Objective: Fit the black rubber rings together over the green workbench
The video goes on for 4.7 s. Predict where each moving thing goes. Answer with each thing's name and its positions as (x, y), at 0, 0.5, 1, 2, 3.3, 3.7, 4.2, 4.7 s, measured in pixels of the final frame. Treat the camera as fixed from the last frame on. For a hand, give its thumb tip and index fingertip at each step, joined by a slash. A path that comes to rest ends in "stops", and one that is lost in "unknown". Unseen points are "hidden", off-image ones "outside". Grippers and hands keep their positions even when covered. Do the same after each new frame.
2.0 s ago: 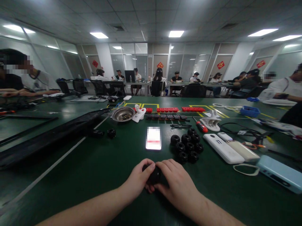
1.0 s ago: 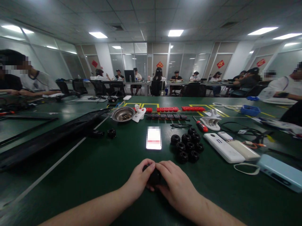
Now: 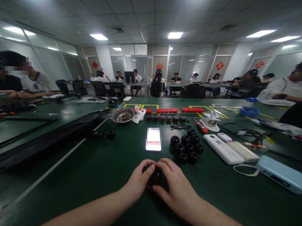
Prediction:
right hand: (157, 187)/(154, 166) (158, 190)/(153, 168) (160, 187)/(154, 169) (156, 192)/(153, 168) (156, 180)/(156, 173) (155, 186)/(156, 171) (156, 183)/(155, 171) (155, 182)/(155, 171)

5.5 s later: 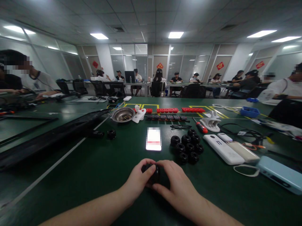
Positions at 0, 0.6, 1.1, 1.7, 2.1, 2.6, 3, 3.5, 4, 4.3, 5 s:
right hand: (157, 185)/(155, 166) (155, 183)/(157, 172) (155, 183)/(157, 171) (156, 181)/(158, 175) (156, 182)/(157, 168) (156, 182)/(156, 167) (158, 183)/(154, 167) (160, 180)/(155, 167) (160, 180)/(156, 166) (158, 178)/(158, 168) (160, 182)/(155, 165)

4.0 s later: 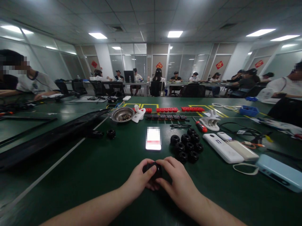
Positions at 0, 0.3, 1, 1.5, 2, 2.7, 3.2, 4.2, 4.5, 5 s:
left hand: (158, 165)/(155, 166) (159, 166)/(155, 166) (156, 162)/(154, 165) (154, 161)/(154, 164) (156, 167)/(157, 162) (157, 166)/(157, 165) (156, 164)/(155, 163) (153, 161)/(156, 165) stops
right hand: (160, 180)/(155, 166) (158, 178)/(158, 168) (159, 181)/(155, 165) (159, 181)/(154, 163) (161, 178)/(156, 161) (160, 178)/(156, 160) (160, 181)/(156, 166) (161, 176)/(161, 161) (160, 180)/(157, 167) (160, 180)/(156, 165)

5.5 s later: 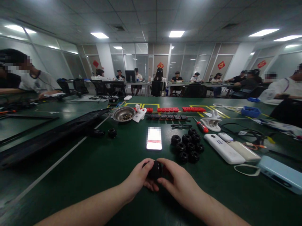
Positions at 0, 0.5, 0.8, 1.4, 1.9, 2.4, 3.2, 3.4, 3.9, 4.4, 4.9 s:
right hand: (161, 180)/(157, 164) (160, 181)/(158, 167) (160, 174)/(160, 172) (160, 176)/(158, 171) (160, 176)/(159, 171) (160, 177)/(158, 169) (159, 178)/(158, 164) (159, 177)/(158, 172) stops

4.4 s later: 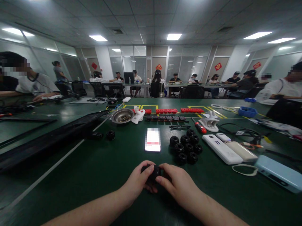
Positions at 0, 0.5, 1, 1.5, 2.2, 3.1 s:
right hand: (159, 178)/(157, 172) (159, 179)/(157, 174) (159, 181)/(158, 174) (159, 180)/(158, 173) (158, 184)/(155, 166) (159, 184)/(157, 171)

